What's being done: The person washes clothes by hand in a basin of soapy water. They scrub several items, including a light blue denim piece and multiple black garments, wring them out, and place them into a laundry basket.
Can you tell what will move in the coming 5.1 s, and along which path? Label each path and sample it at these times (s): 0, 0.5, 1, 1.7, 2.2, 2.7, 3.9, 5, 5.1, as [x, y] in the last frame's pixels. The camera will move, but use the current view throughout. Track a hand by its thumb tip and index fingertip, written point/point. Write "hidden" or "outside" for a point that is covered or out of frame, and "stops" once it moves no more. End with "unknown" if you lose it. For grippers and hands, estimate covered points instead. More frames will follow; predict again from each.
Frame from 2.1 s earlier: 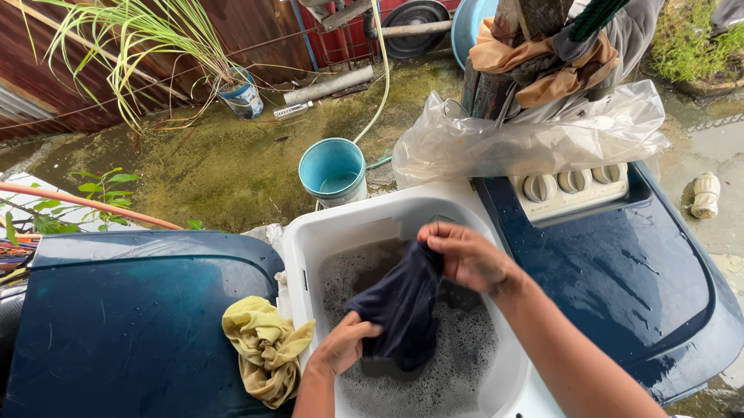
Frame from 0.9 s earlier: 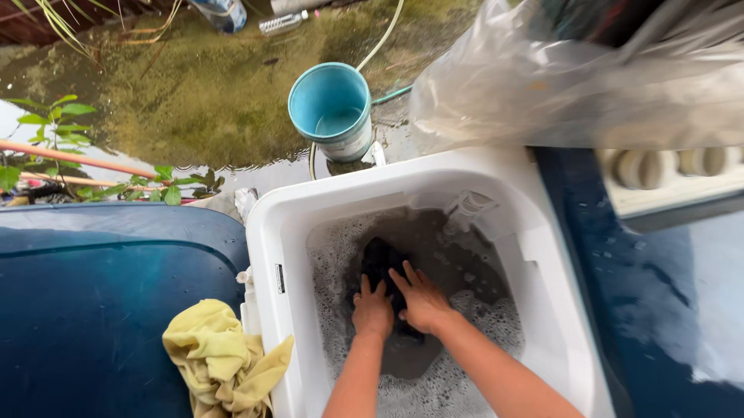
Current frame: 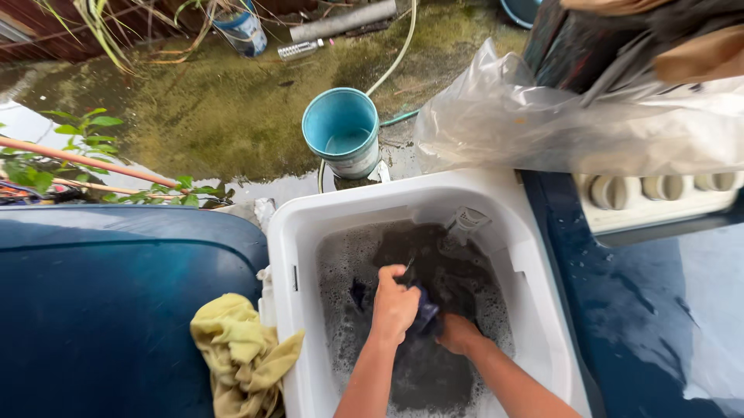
navy blue garment: [421, 309] [409, 299] [426, 314] [426, 307] [435, 317] [421, 342] [455, 335] outside outside
left hand: [414, 293]/[399, 273] [363, 285]/[343, 248] [418, 350]/[356, 305] [426, 317]/[422, 306] [416, 315]/[422, 298] [394, 313]/[424, 292] [449, 272]/[437, 309] outside outside
right hand: [439, 342]/[439, 320] [444, 311]/[436, 299] [462, 323]/[422, 300] [487, 298]/[452, 294] [485, 293]/[452, 304] [415, 345]/[424, 341] [476, 296]/[452, 305] outside outside

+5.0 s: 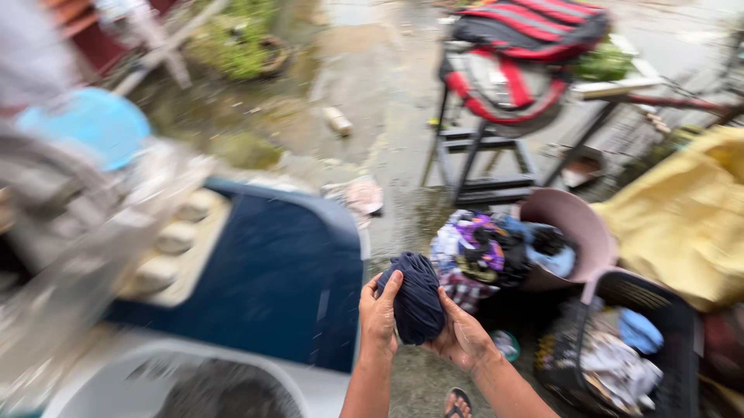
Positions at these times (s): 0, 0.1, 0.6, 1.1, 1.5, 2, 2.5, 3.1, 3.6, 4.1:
navy blue garment: [414, 298] [438, 298] [570, 246] [568, 237] [568, 237] hidden hidden hidden hidden hidden
left hand: [395, 273]/[386, 271] [425, 271]/[418, 269] [546, 245]/[531, 236] [494, 231]/[498, 225] [364, 262]/[368, 250] outside/[210, 403] outside outside outside outside
right hand: [445, 291]/[415, 296] [473, 294]/[441, 298] [631, 279]/[589, 271] [547, 237]/[523, 232] [400, 250]/[382, 254] [241, 359]/[236, 369] [245, 398]/[251, 398] [251, 400]/[254, 400] [230, 403]/[231, 402] [205, 387]/[199, 360]

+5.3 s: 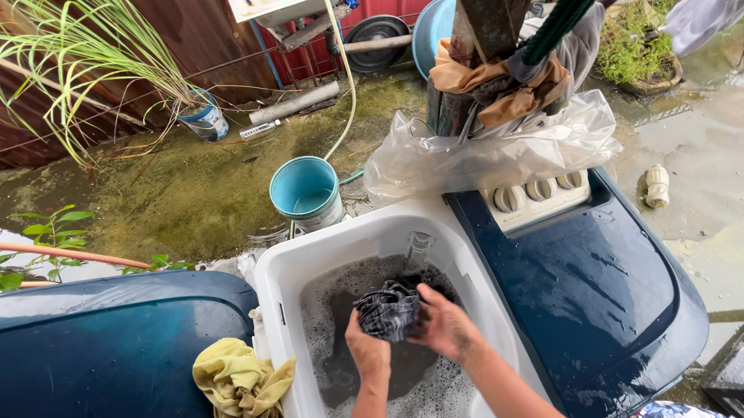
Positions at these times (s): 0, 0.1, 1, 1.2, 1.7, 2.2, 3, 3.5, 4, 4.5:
black and grey striped garment: [389, 311] [400, 312] [413, 313] [416, 318] [415, 335] [479, 322] outside outside outside outside
left hand: [385, 314]/[376, 303] [392, 312]/[392, 301] [404, 287]/[400, 279] [386, 275]/[397, 288] [387, 275]/[389, 300] [485, 286]/[480, 276] outside outside outside outside/[713, 396]
right hand: [422, 288]/[409, 290] [422, 283]/[404, 296] [429, 289]/[415, 306] [425, 292]/[404, 305] [415, 301]/[398, 315] [525, 328]/[501, 321] outside outside outside outside/[702, 412]

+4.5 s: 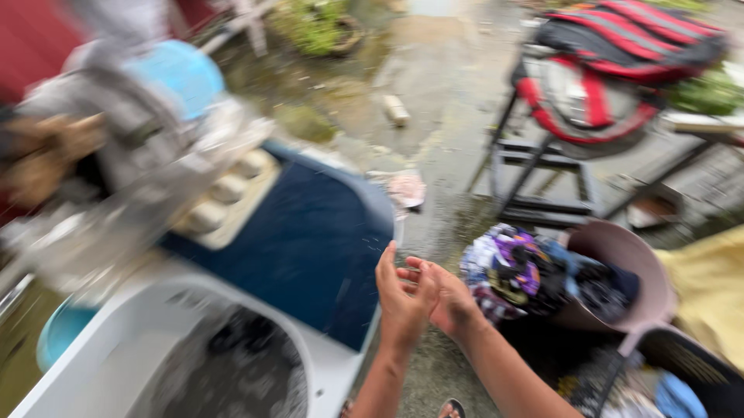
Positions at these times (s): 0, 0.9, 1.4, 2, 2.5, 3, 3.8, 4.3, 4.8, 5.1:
small dark ribbed garment: [239, 333] [239, 333] [274, 372] [179, 412] [176, 401] [220, 378] [236, 383] [266, 347] [427, 330] [503, 352]
left hand: [427, 273]/[391, 247] [280, 346]/[263, 326] [314, 408]/[309, 407] [184, 402]/[199, 395] [190, 387]/[212, 388] [223, 368]/[234, 369] [197, 347]/[219, 365] [245, 311]/[251, 308] [426, 306]/[411, 289] [505, 329]/[484, 311]
right hand: [425, 262]/[408, 258] [276, 345]/[277, 349] [299, 339]/[299, 342] [244, 398]/[237, 388] [194, 381]/[214, 351] [234, 340]/[248, 349] [255, 341]/[252, 360] [280, 333]/[269, 325] [442, 340]/[430, 327] [516, 367]/[509, 360]

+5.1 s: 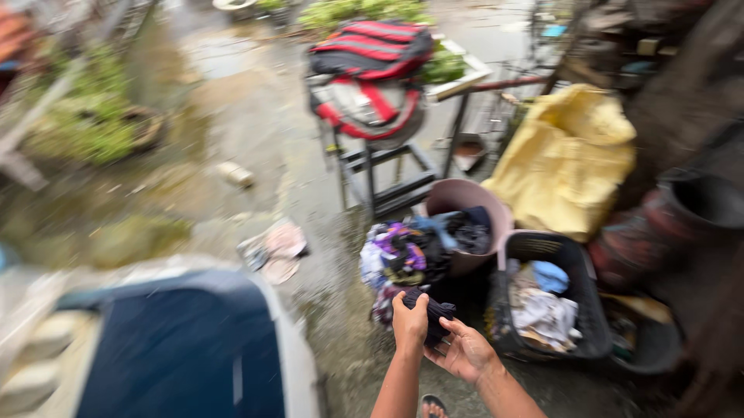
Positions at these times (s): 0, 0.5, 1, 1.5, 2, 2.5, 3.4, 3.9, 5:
small dark ribbed garment: [432, 316] [477, 215] [477, 215] hidden hidden hidden hidden hidden hidden
left hand: [424, 296]/[403, 294] [470, 246]/[459, 239] [338, 292]/[339, 280] outside outside outside outside outside outside
right hand: [446, 320]/[440, 319] [506, 250]/[491, 245] [356, 288]/[342, 290] outside outside outside outside outside outside

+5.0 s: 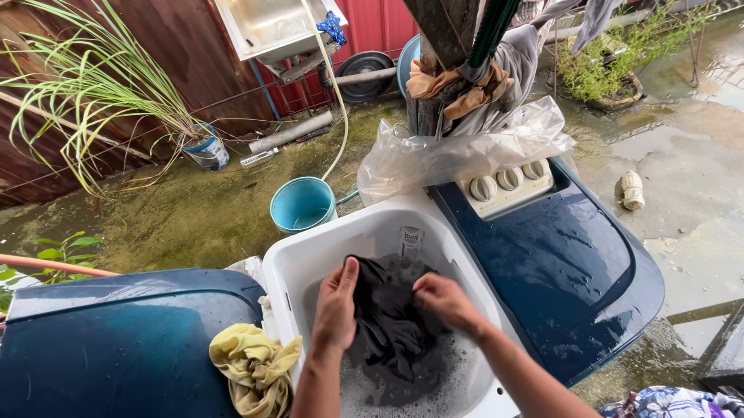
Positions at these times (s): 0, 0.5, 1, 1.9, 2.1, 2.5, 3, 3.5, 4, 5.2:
large black garment: [387, 318] [399, 317] [392, 319] [395, 320] [390, 328] [394, 322] [394, 320] [369, 337] [359, 309] [391, 349]
left hand: [350, 260]/[365, 284] [345, 287]/[350, 304] [373, 284]/[366, 282] [365, 318]/[382, 312] [353, 297]/[382, 297] [345, 287]/[379, 292] [368, 334]/[384, 323] [325, 319]/[340, 306] [315, 283]/[356, 283] [373, 326]/[379, 329]
right hand: [416, 294]/[414, 295] [435, 277]/[438, 272] [424, 308]/[415, 306] [415, 281]/[412, 282] [418, 314]/[424, 309] [426, 303]/[409, 309] [423, 293]/[406, 300] [421, 355]/[407, 375] [395, 306]/[387, 290] [401, 340]/[404, 330]

